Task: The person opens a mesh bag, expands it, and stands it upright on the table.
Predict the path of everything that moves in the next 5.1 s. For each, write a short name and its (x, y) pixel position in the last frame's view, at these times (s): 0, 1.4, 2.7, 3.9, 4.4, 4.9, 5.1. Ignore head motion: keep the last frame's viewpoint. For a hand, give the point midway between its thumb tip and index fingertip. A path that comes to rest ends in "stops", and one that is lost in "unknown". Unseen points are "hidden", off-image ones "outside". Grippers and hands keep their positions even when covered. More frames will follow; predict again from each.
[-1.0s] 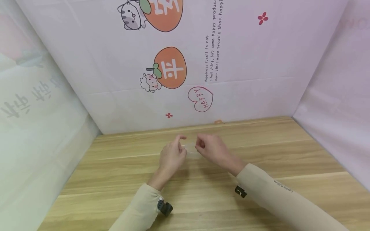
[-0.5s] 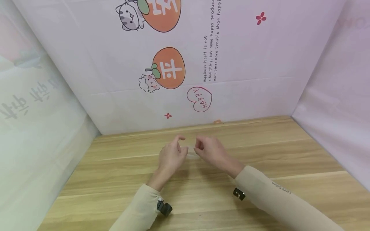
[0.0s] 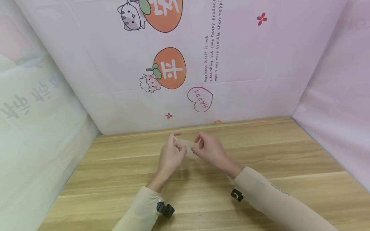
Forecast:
translucent white mesh bag: (188, 148) (188, 144) (186, 138) (191, 137) (193, 139) (195, 148) (196, 150)
right hand: (198, 146) (199, 146) (202, 142) (206, 133) (209, 130) (210, 136) (209, 137)

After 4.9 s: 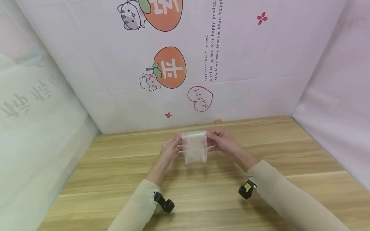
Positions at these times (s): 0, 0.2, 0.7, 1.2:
left hand: (187, 136) (188, 139) (189, 139) (192, 142)

